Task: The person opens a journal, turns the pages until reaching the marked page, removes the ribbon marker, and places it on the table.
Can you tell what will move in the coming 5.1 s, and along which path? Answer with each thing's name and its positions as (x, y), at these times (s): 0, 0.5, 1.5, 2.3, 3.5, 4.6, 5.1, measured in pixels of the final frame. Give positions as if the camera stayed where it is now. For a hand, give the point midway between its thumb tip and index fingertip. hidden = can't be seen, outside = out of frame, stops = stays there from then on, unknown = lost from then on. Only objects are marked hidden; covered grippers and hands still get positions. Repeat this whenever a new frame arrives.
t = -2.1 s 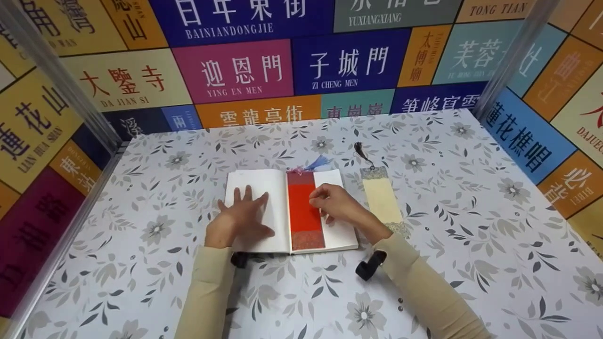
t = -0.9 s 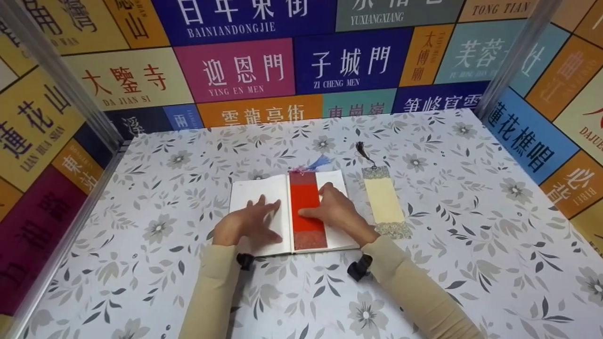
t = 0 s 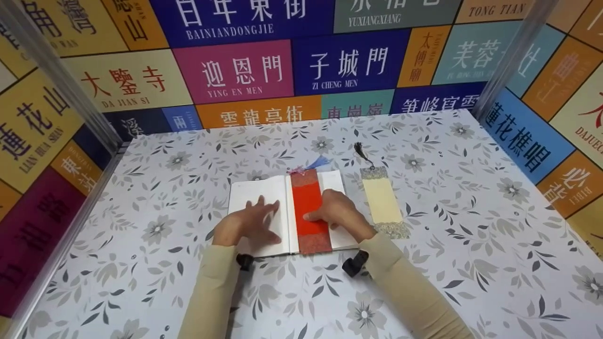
red bookmark with pink tassel: (310, 212) (316, 214) (327, 176) (376, 154) (409, 186) (415, 198) (413, 198)
right hand: (320, 211) (328, 207) (341, 170) (394, 148) (427, 174) (430, 192) (403, 179)

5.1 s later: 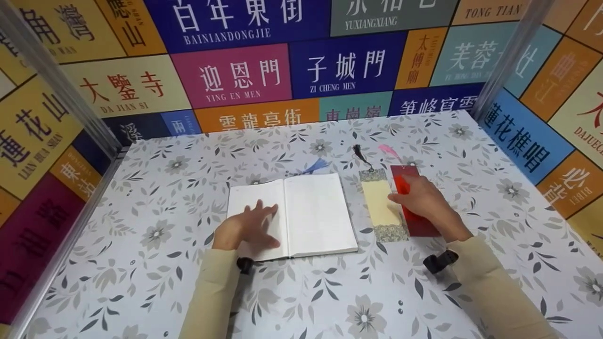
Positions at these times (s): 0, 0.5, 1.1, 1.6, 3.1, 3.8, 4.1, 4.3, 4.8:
right hand: (402, 181) (357, 193) (320, 219) (309, 230) (322, 232) (335, 208) (339, 182) (341, 172) (341, 171)

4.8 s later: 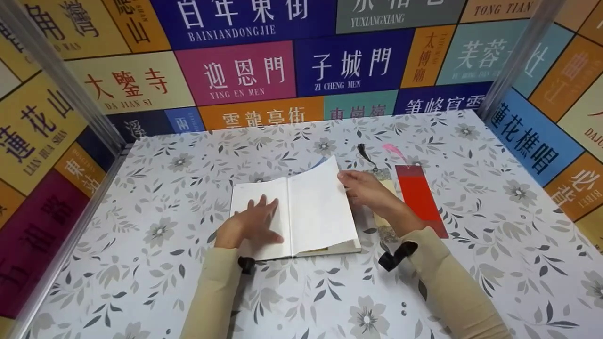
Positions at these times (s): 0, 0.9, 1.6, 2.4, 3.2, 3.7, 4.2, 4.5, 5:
left hand: (285, 214) (284, 213) (274, 229) (252, 178) (282, 210) stops
right hand: (345, 171) (324, 175) (300, 201) (295, 218) unknown

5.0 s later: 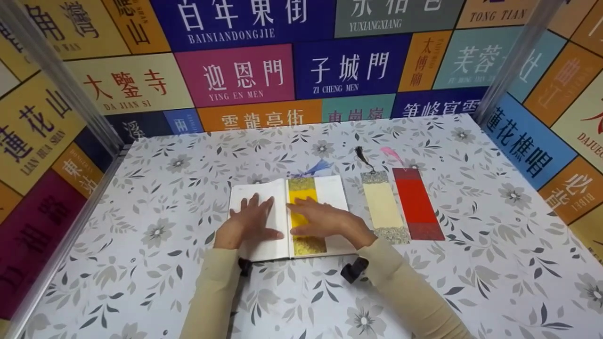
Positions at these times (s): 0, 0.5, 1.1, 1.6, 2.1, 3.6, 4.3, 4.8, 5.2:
yellow bookmark with lilac tassel: (306, 216) (305, 216) (306, 215) (306, 216) (306, 215) (358, 155) (404, 138) (424, 148) (438, 168)
right hand: (296, 213) (313, 196) (315, 200) (315, 203) (319, 199) (375, 144) (422, 130) (444, 140) (455, 159)

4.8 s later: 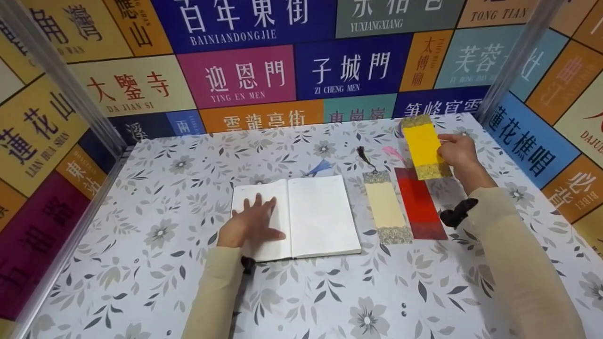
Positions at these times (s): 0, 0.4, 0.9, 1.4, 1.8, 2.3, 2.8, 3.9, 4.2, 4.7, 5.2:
yellow bookmark with lilac tassel: (426, 147) (440, 168) (448, 185) (451, 197) stops
right hand: (446, 140) (457, 159) (460, 175) (464, 190) (465, 194) (452, 182) (419, 176) (340, 207) (331, 221) (328, 236) (330, 239)

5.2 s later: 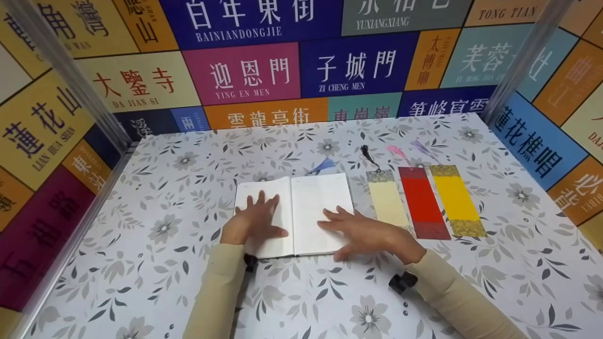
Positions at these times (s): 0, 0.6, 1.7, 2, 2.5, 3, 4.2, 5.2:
right hand: (333, 237) (339, 228) (355, 176) (352, 180) (349, 193) (332, 189) (278, 230) (307, 200)

